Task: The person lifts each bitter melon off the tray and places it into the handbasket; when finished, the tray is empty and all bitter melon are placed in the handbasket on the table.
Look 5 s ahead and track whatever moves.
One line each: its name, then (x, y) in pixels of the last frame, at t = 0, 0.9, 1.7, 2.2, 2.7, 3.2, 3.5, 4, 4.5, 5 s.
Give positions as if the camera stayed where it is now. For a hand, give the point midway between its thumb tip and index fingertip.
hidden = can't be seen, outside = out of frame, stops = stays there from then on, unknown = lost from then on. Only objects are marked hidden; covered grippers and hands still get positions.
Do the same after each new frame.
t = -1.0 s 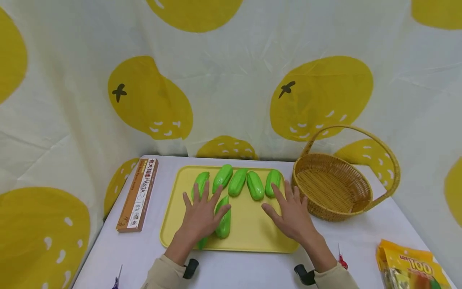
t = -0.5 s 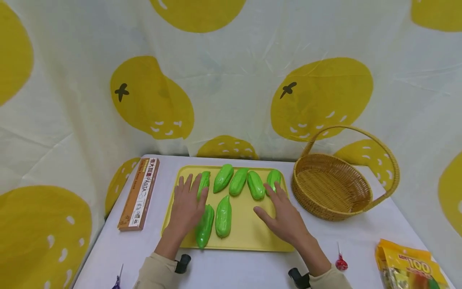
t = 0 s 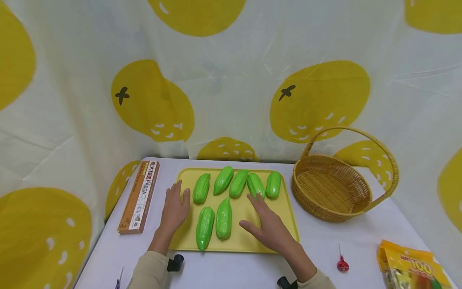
green bitter melon: (224, 219) (224, 219) (223, 219) (223, 217) (226, 218) (229, 216) (233, 214) (243, 207) (266, 192) (292, 182)
left hand: (187, 186) (181, 192) (175, 196) stops
right hand: (249, 208) (233, 214) (226, 220) (225, 221) (227, 223) (230, 220) (235, 218) (246, 211) (269, 197) (297, 186)

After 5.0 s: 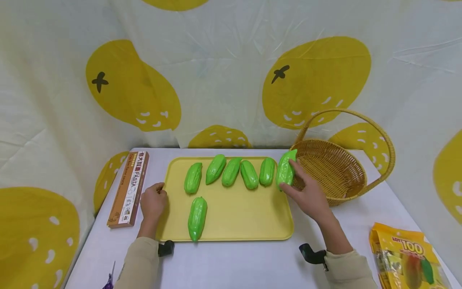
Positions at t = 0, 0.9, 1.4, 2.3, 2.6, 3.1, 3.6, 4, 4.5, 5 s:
green bitter melon: (286, 169) (312, 163) (318, 163) (323, 172) (327, 173) stops
right hand: (291, 173) (318, 164) (323, 164) (329, 170) (333, 171) (335, 170) (335, 170) (335, 169) (318, 160) (274, 172)

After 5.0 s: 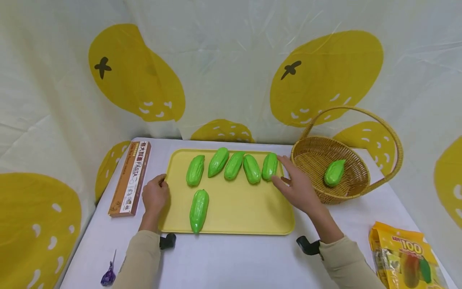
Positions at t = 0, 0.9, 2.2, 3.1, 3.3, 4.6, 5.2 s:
green bitter melon: (199, 210) (199, 210) (198, 209) (198, 207) (199, 205) (250, 173) (290, 162)
right hand: (279, 168) (211, 205) (197, 214) (199, 211) (201, 209) (255, 179) (294, 166)

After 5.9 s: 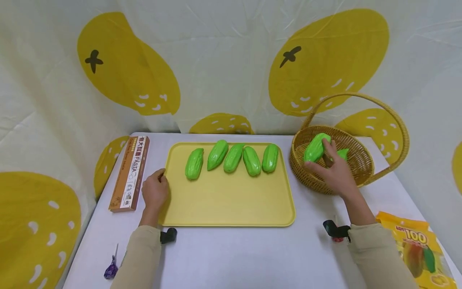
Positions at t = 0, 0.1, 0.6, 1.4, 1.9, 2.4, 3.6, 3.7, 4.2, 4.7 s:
green bitter melon: (316, 148) (318, 148) (319, 152) (323, 156) stops
right hand: (321, 150) (323, 150) (324, 152) (327, 155) (331, 158) (333, 159) (312, 145) (307, 147) (290, 150) (279, 154)

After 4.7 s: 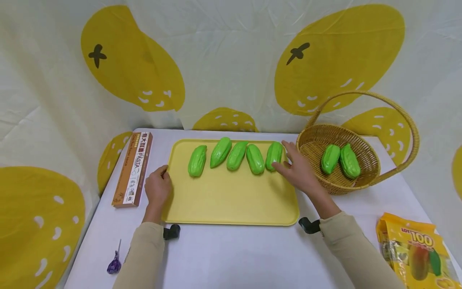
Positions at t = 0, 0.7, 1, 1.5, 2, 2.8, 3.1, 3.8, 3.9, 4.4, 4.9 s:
green bitter melon: (274, 156) (273, 156) (273, 156) (273, 156) (274, 156) (273, 156) (273, 155) (275, 156) (277, 156) (282, 158) (288, 158)
right hand: (283, 153) (278, 155) (278, 156) (278, 157) (278, 156) (278, 157) (278, 158) (282, 161) (283, 161) (288, 162) (295, 161)

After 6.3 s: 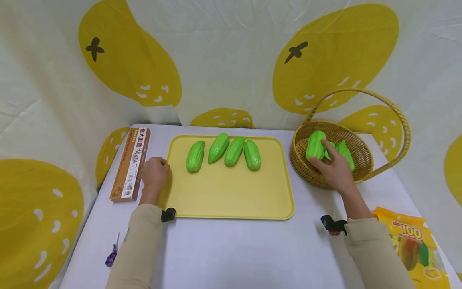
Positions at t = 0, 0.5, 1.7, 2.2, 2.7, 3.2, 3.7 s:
green bitter melon: (315, 146) (312, 148) (318, 153) stops
right hand: (323, 148) (318, 149) (324, 153) (323, 156) (323, 156) (322, 152) (296, 149)

